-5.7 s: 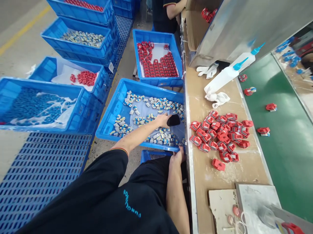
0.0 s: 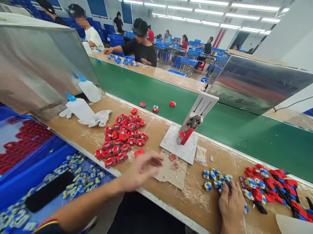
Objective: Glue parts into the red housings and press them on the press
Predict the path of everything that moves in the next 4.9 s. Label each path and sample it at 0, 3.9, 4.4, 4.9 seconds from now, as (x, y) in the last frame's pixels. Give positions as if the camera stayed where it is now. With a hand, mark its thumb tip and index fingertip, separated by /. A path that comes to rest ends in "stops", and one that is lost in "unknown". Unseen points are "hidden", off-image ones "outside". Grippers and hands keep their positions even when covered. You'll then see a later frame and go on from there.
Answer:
handful of blue and white parts: hidden (80, 203) (82, 207) (72, 186)
left hand: (160, 170)/(164, 162) (80, 193)/(77, 207) (79, 196)/(84, 198) (71, 183)/(75, 185)
right hand: (224, 184)/(228, 177) (75, 202)/(85, 193) unknown

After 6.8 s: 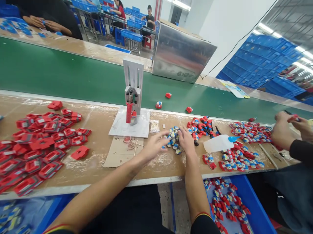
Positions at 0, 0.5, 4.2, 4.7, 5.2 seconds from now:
handful of blue and white parts: hidden hidden outside outside (182, 135)
left hand: (172, 138)/(172, 133) outside unknown
right hand: (178, 130)/(176, 127) outside outside outside (182, 133)/(183, 132)

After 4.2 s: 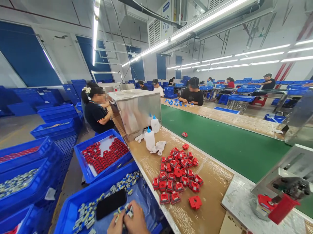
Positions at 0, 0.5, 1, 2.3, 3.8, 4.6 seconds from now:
handful of blue and white parts: (124, 213) (167, 208) hidden hidden hidden hidden
red plastic housing: (184, 135) (184, 135) (184, 135) hidden outside outside
right hand: (127, 217)/(126, 211) (159, 215)/(165, 196) unknown

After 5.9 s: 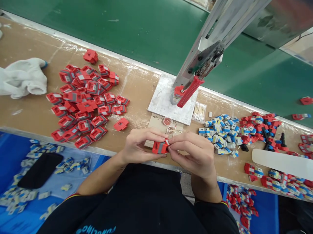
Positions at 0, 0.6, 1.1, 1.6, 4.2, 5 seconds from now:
red plastic housing: (160, 148) (160, 147) (159, 147) (160, 150) (154, 153) (150, 156)
left hand: (168, 156)/(168, 143) (167, 163)/(167, 142) (165, 163)/(167, 142) (165, 165)/(167, 145) (158, 160)/(155, 149) (151, 169)/(157, 146)
right hand: (169, 145)/(168, 153) (168, 148)/(170, 154) (168, 144)/(173, 155) (168, 148)/(172, 158) (155, 158)/(155, 155) (157, 163)/(152, 160)

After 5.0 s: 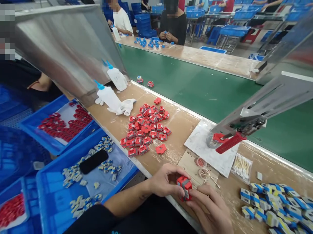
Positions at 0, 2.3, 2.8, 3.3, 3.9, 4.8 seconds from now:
red plastic housing: (184, 187) (125, 124) (123, 125) stops
red plastic housing: (151, 84) (151, 84) (151, 84) (178, 94) (202, 160) (193, 162)
cotton swab glue applicator: (212, 179) (212, 179) (212, 179) (212, 179) (204, 173) (204, 171)
left hand: (185, 200)/(190, 182) (130, 126)/(126, 119) (144, 103)/(145, 98) (179, 93)/(177, 90) (197, 169)/(206, 161) (196, 170)/(198, 160)

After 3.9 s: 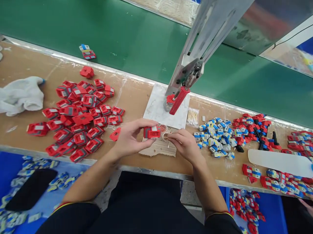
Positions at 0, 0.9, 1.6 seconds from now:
cotton swab glue applicator: (167, 137) (162, 137) (159, 137)
right hand: (168, 139)/(165, 139) (164, 135)/(172, 137) (159, 136)/(164, 139)

